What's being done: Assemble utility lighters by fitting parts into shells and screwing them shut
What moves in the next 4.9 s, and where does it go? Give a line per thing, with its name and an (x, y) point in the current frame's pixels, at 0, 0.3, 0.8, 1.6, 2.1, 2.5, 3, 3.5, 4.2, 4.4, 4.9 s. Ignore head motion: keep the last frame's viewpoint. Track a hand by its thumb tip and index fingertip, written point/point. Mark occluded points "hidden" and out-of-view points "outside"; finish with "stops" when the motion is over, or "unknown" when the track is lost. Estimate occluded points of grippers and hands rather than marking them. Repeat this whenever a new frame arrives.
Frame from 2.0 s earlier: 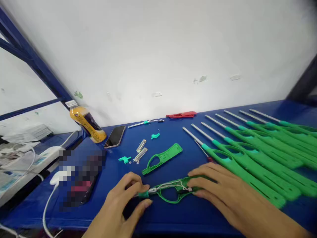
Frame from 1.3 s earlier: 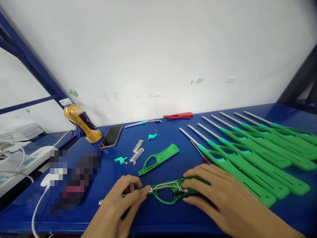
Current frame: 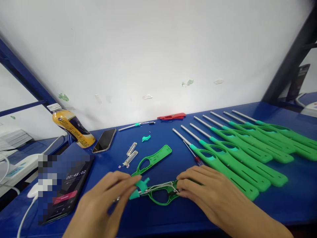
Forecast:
green lighter body with metal nozzle: (162, 192) (164, 191) (164, 193) (167, 193) (168, 194) stops
teal plastic trigger: (143, 184) (159, 192) (165, 195) (168, 194) (170, 194) (170, 195) (170, 196) (169, 196) (170, 196) stops
left hand: (132, 185)/(140, 176) (147, 194)/(157, 188) (149, 195)/(161, 194) (155, 193)/(166, 188) (150, 193)/(167, 187) (156, 192)/(165, 192) (156, 195)/(165, 195) (155, 193)/(165, 193) (154, 195)/(167, 193) (151, 195)/(167, 189) (150, 191)/(166, 186)
right hand: (181, 191)/(176, 193) (180, 192)/(176, 193) (180, 193)/(177, 196) (181, 197)/(177, 198) (186, 194)/(178, 199) (185, 196)/(180, 200) (184, 197)/(180, 200) (188, 196)/(178, 199) (189, 196)/(175, 196) (189, 196)/(176, 196) (188, 199)/(177, 200)

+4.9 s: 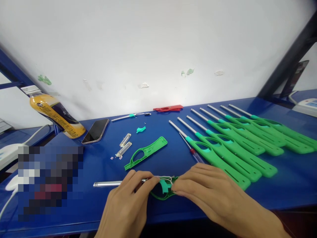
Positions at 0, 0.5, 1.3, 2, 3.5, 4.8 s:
left hand: (143, 182)/(159, 178) (149, 187)/(162, 178) (157, 192)/(162, 185) (155, 192)/(161, 184) (156, 191)/(162, 181) (122, 160)/(124, 155)
right hand: (182, 190)/(171, 192) (182, 191)/(171, 193) (175, 179)/(170, 180) (176, 169)/(169, 171) (177, 188)/(177, 195) (183, 181)/(177, 180)

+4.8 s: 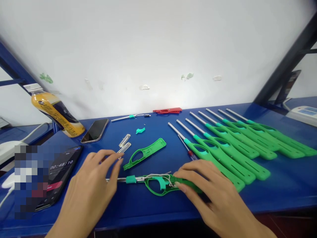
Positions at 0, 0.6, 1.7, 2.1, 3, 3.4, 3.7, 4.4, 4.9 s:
clear plastic fuel tank: (124, 149) (124, 149) (118, 153) (137, 149) (162, 188) (163, 188) (162, 191) (158, 196) (182, 165)
small white plastic clip: (111, 158) (111, 158) (104, 149) (112, 154) (156, 182) (156, 185) (155, 190) (153, 195) (175, 165)
left hand: (122, 160)/(123, 156) (107, 153)/(113, 152) (104, 151)/(107, 152) (110, 152)/(111, 153) (155, 179)/(153, 184) (158, 181)/(153, 188) (159, 185)/(147, 195) (157, 190)/(136, 211) (148, 175)/(156, 170)
right hand: (181, 181)/(175, 180) (181, 182)/(174, 183) (126, 157)/(120, 150) (141, 153)/(141, 147) (172, 185)/(162, 181) (174, 183)/(162, 180) (178, 183)/(160, 178) (174, 187)/(155, 182) (180, 170)/(175, 166)

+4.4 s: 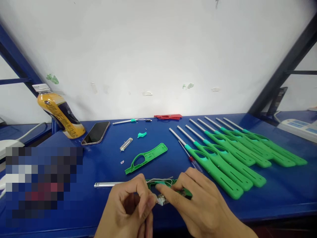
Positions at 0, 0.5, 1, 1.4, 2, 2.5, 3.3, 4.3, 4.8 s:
green lighter body with metal nozzle: (159, 184) (162, 187) (173, 189) (172, 188) (174, 189) stops
clear plastic fuel tank: (163, 199) (186, 169) (182, 179) (187, 172) (182, 177) (183, 178) stops
small white plastic clip: (157, 198) (178, 170) hidden hidden hidden hidden hidden hidden hidden
left hand: (162, 193)/(140, 215) (152, 178)/(160, 174) (167, 178)/(175, 176) (164, 176)/(175, 175) (166, 177)/(176, 175) (163, 176)/(175, 176) (166, 176)/(173, 176) (167, 178)/(174, 179) (163, 180)/(172, 175)
right hand: (177, 191)/(159, 186) (183, 174)/(178, 171) (180, 175)/(175, 182) (181, 180)/(179, 170) (182, 176)/(180, 183) (181, 179)/(179, 183) (180, 180)/(181, 182) (181, 181)/(182, 182) (181, 180)/(180, 180)

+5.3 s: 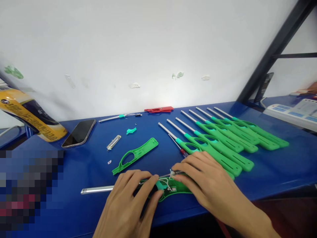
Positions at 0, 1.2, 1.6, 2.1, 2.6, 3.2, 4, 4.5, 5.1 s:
green lighter body with metal nozzle: (164, 186) (166, 188) (168, 189) (169, 188) (170, 187) (168, 186) (164, 186) (156, 190) (151, 191)
teal plastic trigger: (161, 186) (161, 186) hidden hidden hidden hidden hidden (154, 188) (154, 188)
clear plastic fuel tank: (178, 174) (177, 180) (176, 182) (178, 181) (178, 181) (178, 181) (178, 178) stops
green lighter cover shell: (138, 153) (138, 153) (138, 153) (138, 153) (138, 153) (138, 153) (137, 155) (143, 145) (172, 168)
left hand: (153, 188)/(159, 178) (154, 190)/(160, 181) (159, 196)/(165, 180) (160, 196)/(168, 184) (157, 195)/(169, 184) (160, 194)/(167, 184) (157, 193)/(162, 180) (141, 190)/(154, 174) (124, 180)/(136, 172)
right hand: (176, 175)/(173, 174) (179, 177)/(172, 182) (179, 178)/(172, 184) (179, 181)/(166, 172) (191, 187)/(165, 171) (191, 187)/(165, 170) (164, 149)/(147, 145) (172, 143)/(148, 140) (182, 177)/(170, 157)

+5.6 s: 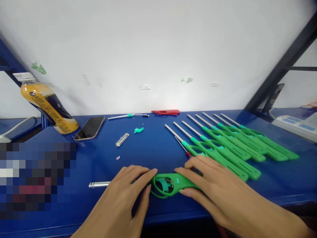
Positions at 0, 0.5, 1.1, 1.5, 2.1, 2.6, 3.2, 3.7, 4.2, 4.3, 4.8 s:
green lighter body with metal nozzle: (162, 190) (161, 189) (160, 188) (161, 189) (164, 183) (168, 183) (168, 186) (168, 189) (169, 188) (168, 188) (168, 191)
left hand: (146, 185)/(158, 171) (144, 185)/(157, 172) (141, 186)/(154, 173) (133, 182)/(154, 175) (126, 184)/(154, 175) (138, 184)/(160, 181) (140, 188)/(157, 177) (136, 188)/(157, 179) (141, 197)/(160, 180) (132, 193)/(160, 176) (140, 191)/(160, 191)
right hand: (183, 189)/(178, 179) (179, 192)/(173, 177) (176, 194)/(167, 168) (178, 192)/(168, 168) (180, 187)/(174, 178) (181, 189)/(173, 180) (182, 195)/(174, 183) (183, 198)/(173, 180) (184, 193)/(177, 173) (184, 193)/(178, 180) (185, 194)/(179, 183)

